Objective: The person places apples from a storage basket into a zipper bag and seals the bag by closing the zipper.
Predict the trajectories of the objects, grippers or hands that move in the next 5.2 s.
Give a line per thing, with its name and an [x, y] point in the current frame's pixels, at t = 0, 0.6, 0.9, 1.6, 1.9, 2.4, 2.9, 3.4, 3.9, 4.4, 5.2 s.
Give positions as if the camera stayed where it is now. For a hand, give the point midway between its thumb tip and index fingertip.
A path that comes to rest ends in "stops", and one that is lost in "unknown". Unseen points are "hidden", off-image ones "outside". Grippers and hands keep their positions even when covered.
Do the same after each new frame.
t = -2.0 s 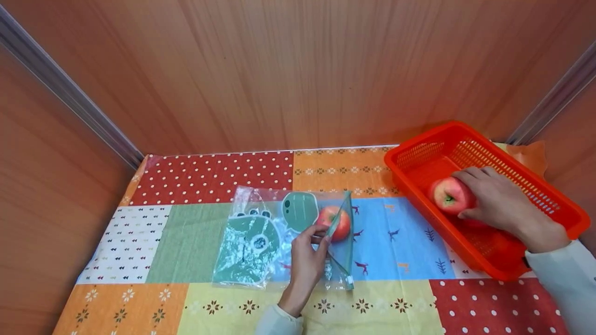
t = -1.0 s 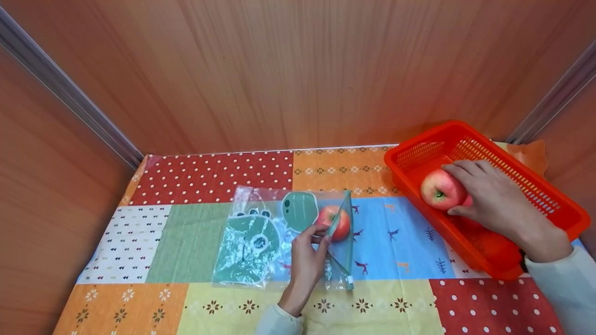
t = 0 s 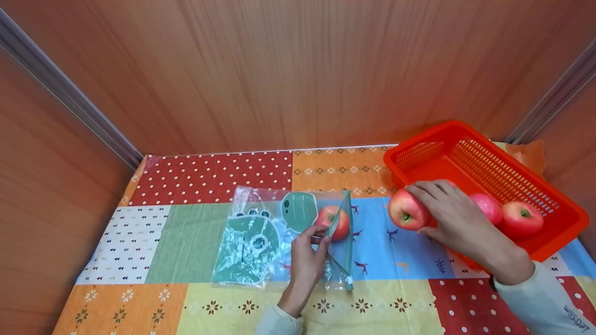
red-yellow apple: [410, 209] [398, 219] [392, 224] [377, 232] [371, 236] [368, 236] [367, 236] [363, 236] [358, 235] [352, 235] [345, 237]
red-yellow apple: [333, 223] [333, 223] [333, 223] [333, 223] [333, 223] [333, 223] [333, 223] [333, 223] [328, 220] [323, 219] [318, 217]
right hand: [406, 212] [395, 222] [389, 226] [375, 235] [369, 238] [365, 239] [364, 238] [361, 238] [356, 237] [350, 237] [340, 238]

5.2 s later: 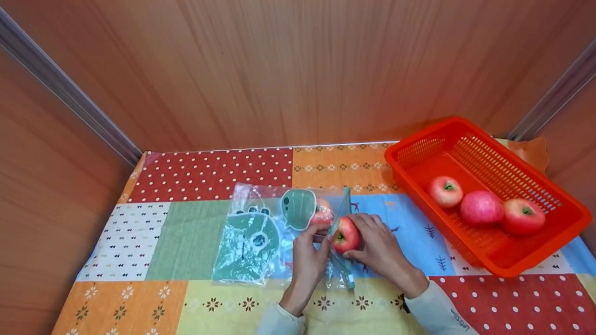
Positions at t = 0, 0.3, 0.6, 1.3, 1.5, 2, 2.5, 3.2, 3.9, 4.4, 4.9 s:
red-yellow apple: [346, 234] [344, 235] [342, 236] [336, 236] [333, 235] [327, 234] stops
right hand: [340, 236] [338, 236] [336, 236] [334, 236] [331, 237] [328, 236] [326, 234] [340, 231] [381, 217] [419, 201] [445, 189]

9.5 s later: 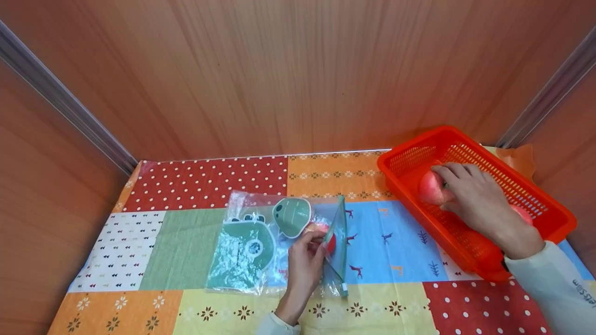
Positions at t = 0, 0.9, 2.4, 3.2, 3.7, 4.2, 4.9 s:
red-yellow apple: [435, 188] [392, 214] [354, 240] [343, 243] [340, 243] [336, 244] [325, 241]
right hand: [430, 192] [386, 219] [346, 242] [336, 244] [332, 241] [327, 240] [322, 244]

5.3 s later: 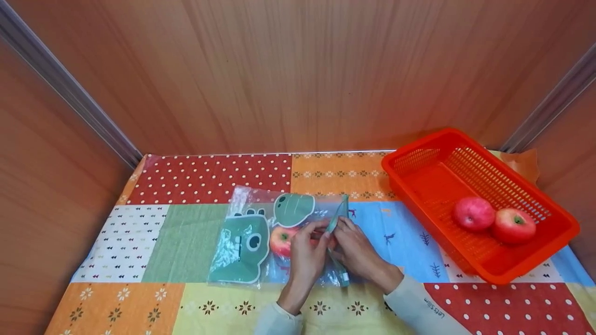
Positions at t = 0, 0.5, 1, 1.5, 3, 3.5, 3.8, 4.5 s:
right hand: [322, 241] [341, 235] [392, 222] [446, 212] [491, 215] [475, 216] [470, 215] [467, 215]

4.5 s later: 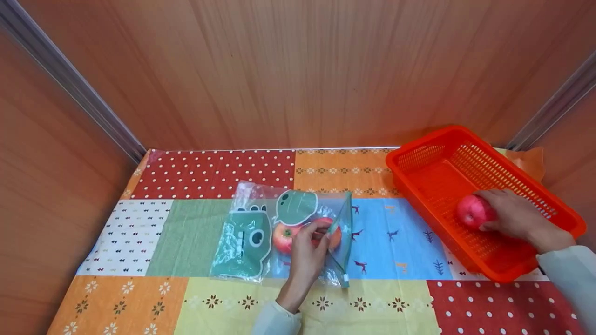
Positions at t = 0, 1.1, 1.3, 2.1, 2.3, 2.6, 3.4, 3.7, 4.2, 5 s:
pinkish-red apple: [476, 212] [464, 196] [456, 198] [407, 216] [396, 224] [382, 230] [363, 238] [360, 239] [357, 238] [347, 233]
right hand: [471, 213] [465, 202] [457, 205] [405, 221] [392, 229] [381, 235] [360, 242] [357, 243] [354, 240] [343, 234]

